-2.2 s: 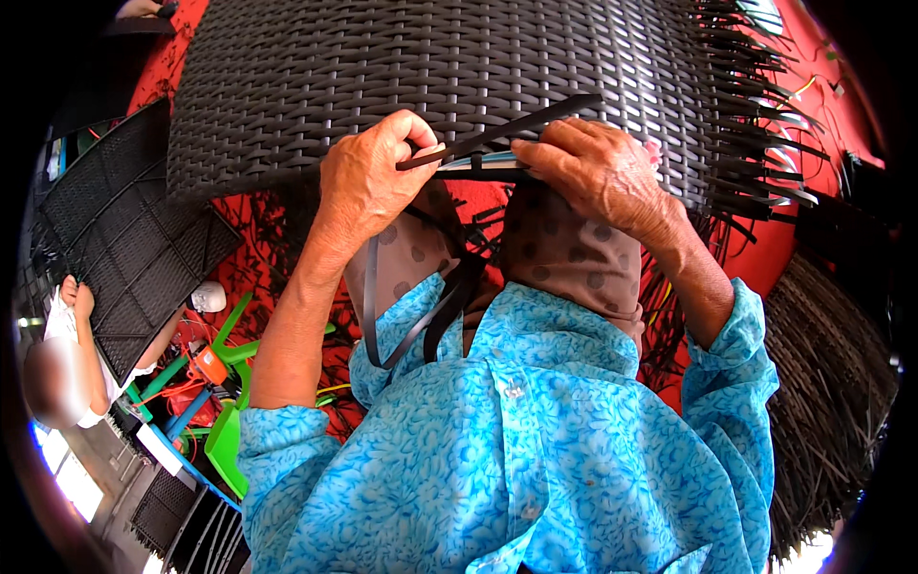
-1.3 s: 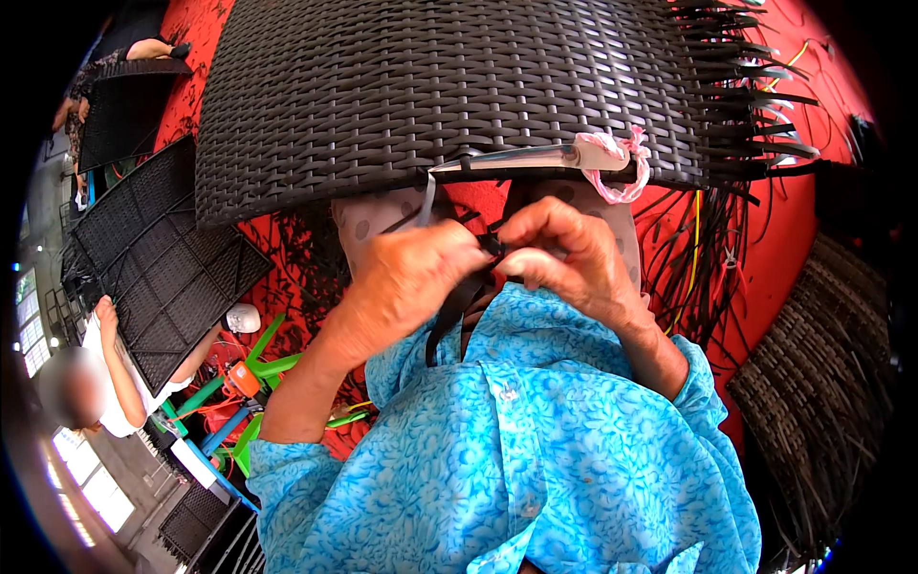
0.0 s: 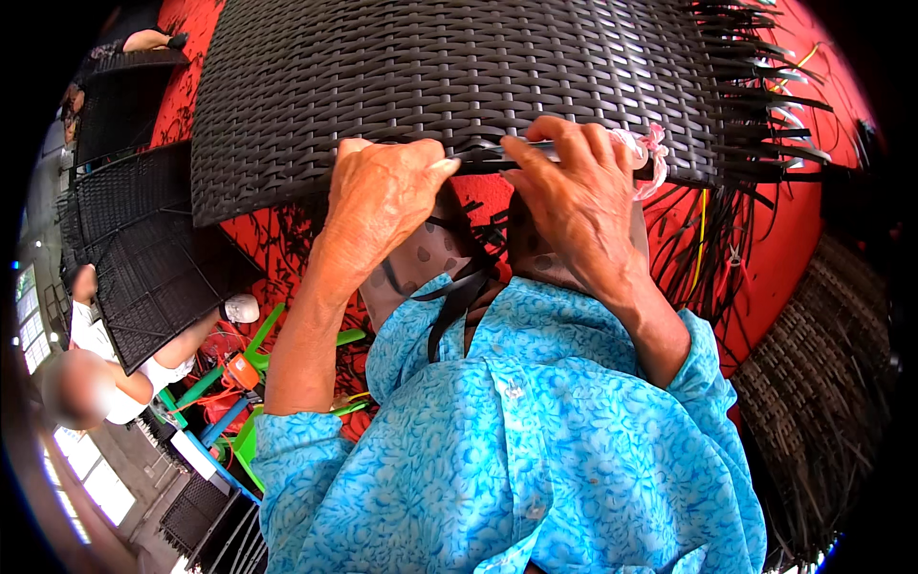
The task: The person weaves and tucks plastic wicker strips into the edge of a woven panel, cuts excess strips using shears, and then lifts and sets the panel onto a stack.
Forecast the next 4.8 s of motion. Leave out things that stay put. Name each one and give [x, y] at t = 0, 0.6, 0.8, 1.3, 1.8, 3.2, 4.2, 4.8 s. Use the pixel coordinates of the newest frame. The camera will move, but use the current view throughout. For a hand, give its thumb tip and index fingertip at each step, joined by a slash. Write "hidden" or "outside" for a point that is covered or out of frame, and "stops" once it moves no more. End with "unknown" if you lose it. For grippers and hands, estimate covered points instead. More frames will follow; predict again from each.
metal shears with pink-wrapped handle: [552, 151] [560, 149] [560, 149] [560, 149] [560, 149] [560, 149] [594, 146] [756, 195]
long dark plastic wicker strip: [462, 155] [460, 158] [460, 157] [463, 158] [539, 161] [499, 167] [536, 205] [497, 73]
dark woven wicker panel: [452, 79] [444, 85] [445, 87] [433, 90] [423, 92] [445, 78] [467, 76] [467, 76]
left hand: [456, 161]/[427, 173] [456, 164]/[432, 172] [455, 165]/[434, 173] [448, 172]/[431, 171] [388, 247]/[377, 209] [429, 171]/[439, 153] [593, 292]/[606, 274] outside
right hand: [522, 176]/[513, 146] [510, 183]/[509, 154] [515, 182]/[520, 152] [487, 168]/[498, 159] [612, 146]/[620, 135] [811, 414]/[813, 414] [639, 144]/[635, 129] [758, 212]/[750, 199]

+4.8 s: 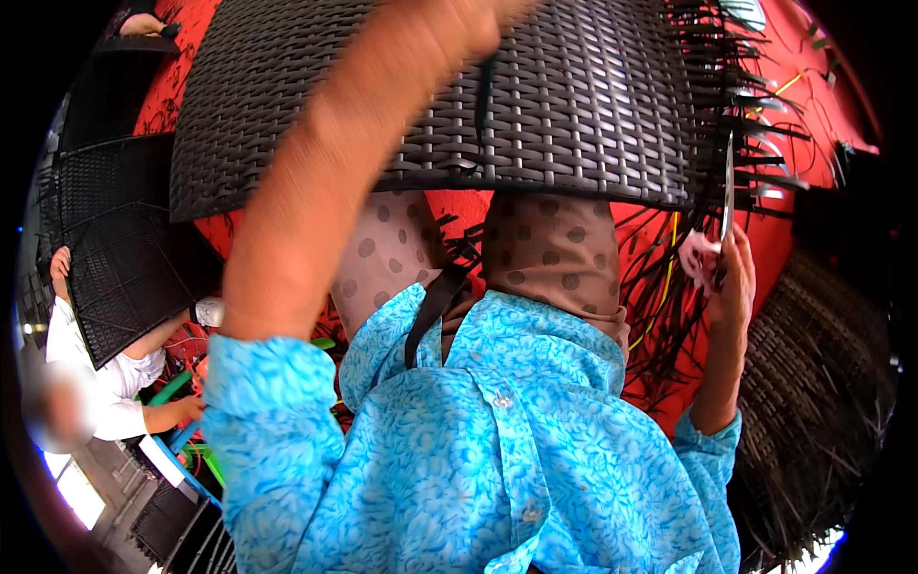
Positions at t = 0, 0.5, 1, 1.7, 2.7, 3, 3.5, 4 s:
metal shears with pink-wrapped handle: [726, 215] [614, 233] [615, 234] [619, 212] [594, 195] [588, 184] [562, 167] [605, 176]
long dark plastic wicker strip: [485, 93] [225, 114] [486, 227] [472, 240] [502, 154] [491, 149] [479, 143] [484, 217]
dark woven wicker panel: [459, 100] [459, 100] [461, 84] [498, 85] [487, 80] [479, 77] [457, 72] [460, 81]
left hand: outside outside [514, 178]/[511, 153] [497, 172]/[501, 156] [501, 162]/[499, 149] [495, 163]/[496, 149] [492, 163]/[487, 155] [464, 235]/[445, 227]
right hand: [726, 231]/[720, 219] [636, 288]/[630, 251] [649, 277]/[630, 241] [652, 252]/[632, 219] [633, 222]/[611, 194] [614, 181]/[617, 159] [583, 159]/[593, 148] [613, 143]/[565, 136]

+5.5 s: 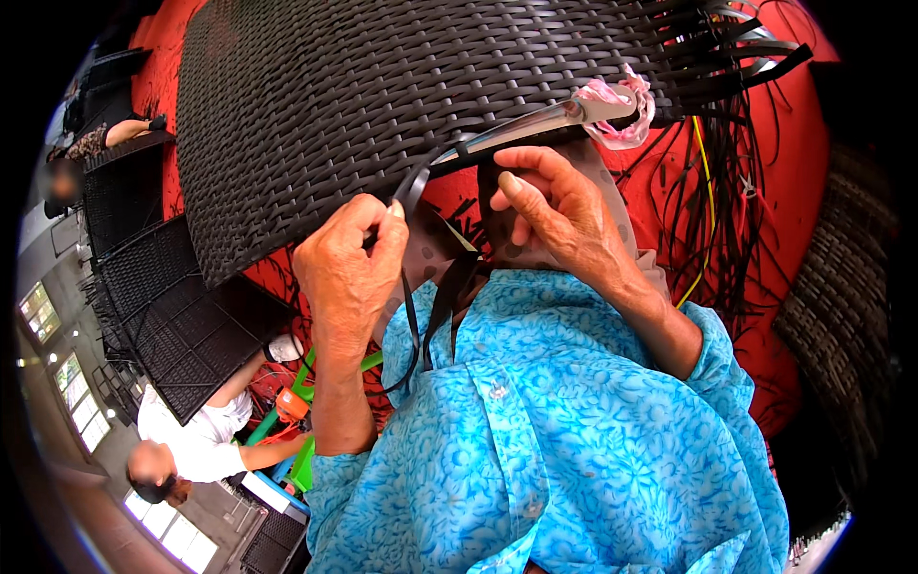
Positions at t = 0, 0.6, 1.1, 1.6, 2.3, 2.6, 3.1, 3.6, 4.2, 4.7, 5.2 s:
metal shears with pink-wrapped handle: [556, 113] [556, 113] [556, 113] [556, 113] [535, 137] [567, 148] [624, 156] [617, 160] [604, 153] [599, 141] [611, 155]
long dark plastic wicker strip: [409, 194] [415, 194] [407, 194] [395, 176] [487, 143] [498, 147] [543, 92] [491, 129] [507, 146] [488, 133] [492, 133]
left hand: [393, 206]/[382, 219] [399, 207]/[385, 230] [390, 198]/[373, 222] [384, 166]/[373, 184] [472, 154]/[480, 125] [483, 151]/[486, 135] [520, 86]/[515, 82] [498, 132]/[496, 111] [505, 130]/[506, 119] [500, 127]/[500, 119] [505, 123]/[507, 114]
right hand: [507, 181]/[498, 170] [449, 259]/[438, 194] [447, 260]/[430, 215] [521, 195]/[514, 167] [559, 140]/[545, 112] [601, 159]/[586, 129] [675, 178]/[657, 147] [668, 184]/[652, 154] [662, 185]/[635, 147] [648, 163]/[631, 133] [662, 186]/[640, 144]

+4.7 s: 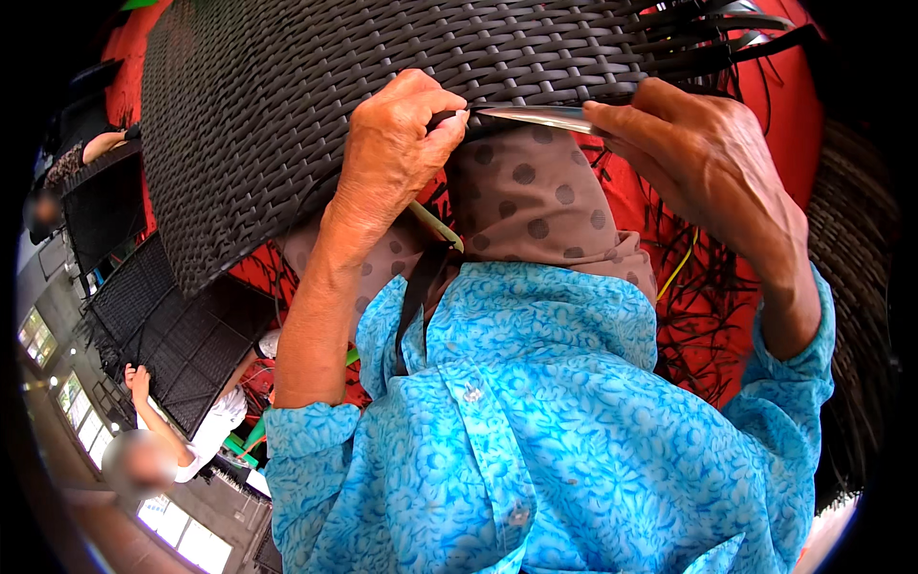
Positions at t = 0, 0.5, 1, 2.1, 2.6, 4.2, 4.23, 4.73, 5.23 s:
metal shears with pink-wrapped handle: [567, 119] [580, 135] [562, 125] [498, 105] [499, 101] [552, 92] [557, 91] [642, 129] [652, 150]
long dark plastic wicker strip: [445, 118] [449, 118] [449, 116] [420, 152] [453, 107] [499, 112] [504, 110] [502, 120] [469, 101]
dark woven wicker panel: [330, 75] [332, 71] [327, 75] [319, 62] [336, 53] [345, 41] [348, 40] [351, 46] [328, 55]
left hand: [458, 111]/[458, 102] [463, 105]/[464, 96] [461, 109]/[460, 103] [447, 103]/[438, 95] [429, 140]/[427, 109] [483, 121]/[489, 93] [488, 122]/[495, 94] [485, 117]/[490, 102] [416, 6]/[427, 16]
right hand: [623, 141]/[603, 109] [640, 168]/[614, 121] [621, 149]/[600, 119] [513, 91]/[522, 72] [516, 86]/[529, 69] [574, 82]/[583, 69] [580, 82]/[589, 71] [675, 125]/[681, 117] [686, 182]/[673, 136]

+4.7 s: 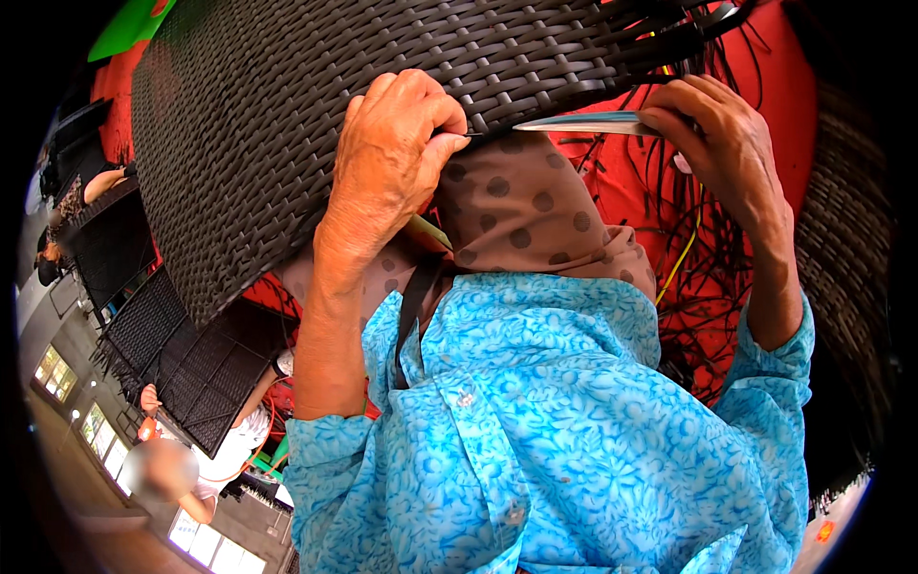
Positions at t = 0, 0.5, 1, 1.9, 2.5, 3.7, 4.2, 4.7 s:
metal shears with pink-wrapped handle: [617, 122] [631, 142] [620, 129] [567, 99] [545, 98] [553, 100] [558, 97] [601, 97]
long dark plastic wicker strip: [470, 133] [433, 120] [390, 94] [438, 71] [516, 90] [489, 120] [489, 118] [526, 107]
dark woven wicker panel: [308, 86] [282, 104] [282, 104] [309, 95] [321, 71] [328, 67] [325, 72] [313, 80]
left hand: [454, 132]/[455, 117] [365, 34]/[378, 41] [451, 71]/[452, 69] [487, 104]/[484, 97] [494, 124]/[492, 93] [477, 125]/[454, 138] [478, 128]/[458, 131] [511, 108]/[515, 80]
right hand: [650, 113]/[657, 103] [670, 171]/[651, 124] [662, 149]/[644, 112] [621, 97]/[582, 72] [592, 97]/[563, 78] [595, 98]/[566, 79] [596, 104]/[567, 83] [651, 107]/[618, 72]

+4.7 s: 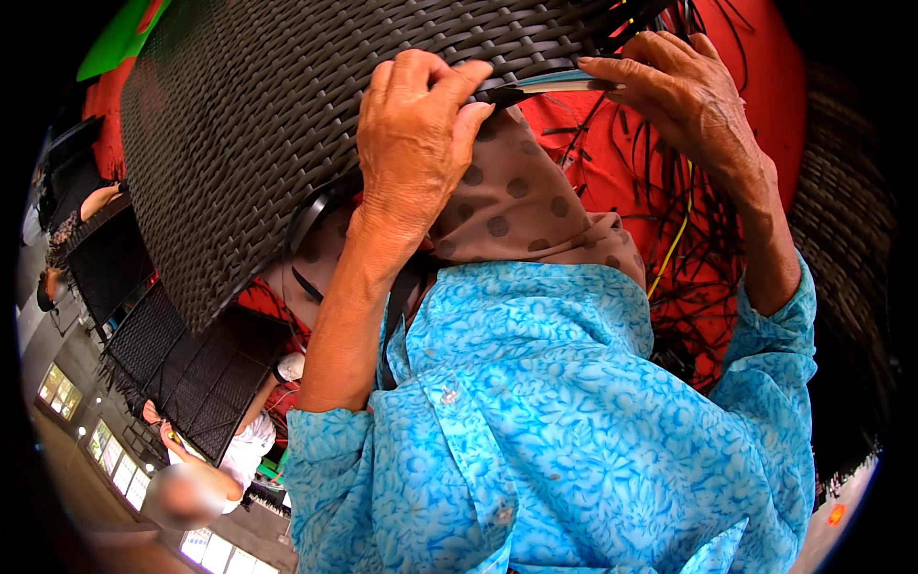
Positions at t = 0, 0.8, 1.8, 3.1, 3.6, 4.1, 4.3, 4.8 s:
metal shears with pink-wrapped handle: [571, 80] [651, 95] [636, 82] [628, 75] [601, 69] [580, 68] [564, 72] [599, 62]
long dark plastic wicker strip: [495, 96] [507, 34] [503, 51] [491, 44] [490, 40] [492, 72] stops
dark woven wicker panel: [284, 86] [289, 90] [289, 90] [289, 90] [289, 90] [290, 88] [292, 75] [319, 39]
left hand: [481, 98]/[481, 70] [506, 26]/[500, 34] [507, 62]/[516, 55] [496, 52]/[506, 52] [494, 49]/[505, 50] [487, 47]/[497, 48] [508, 51]/[511, 50] [484, 55]/[491, 62]
right hand: [624, 87]/[585, 53] [692, 120]/[680, 83] [686, 103]/[665, 69] [678, 92]/[649, 58] [653, 79]/[626, 51] [614, 60]/[617, 51] [583, 52]/[592, 49] [642, 56]/[667, 40]

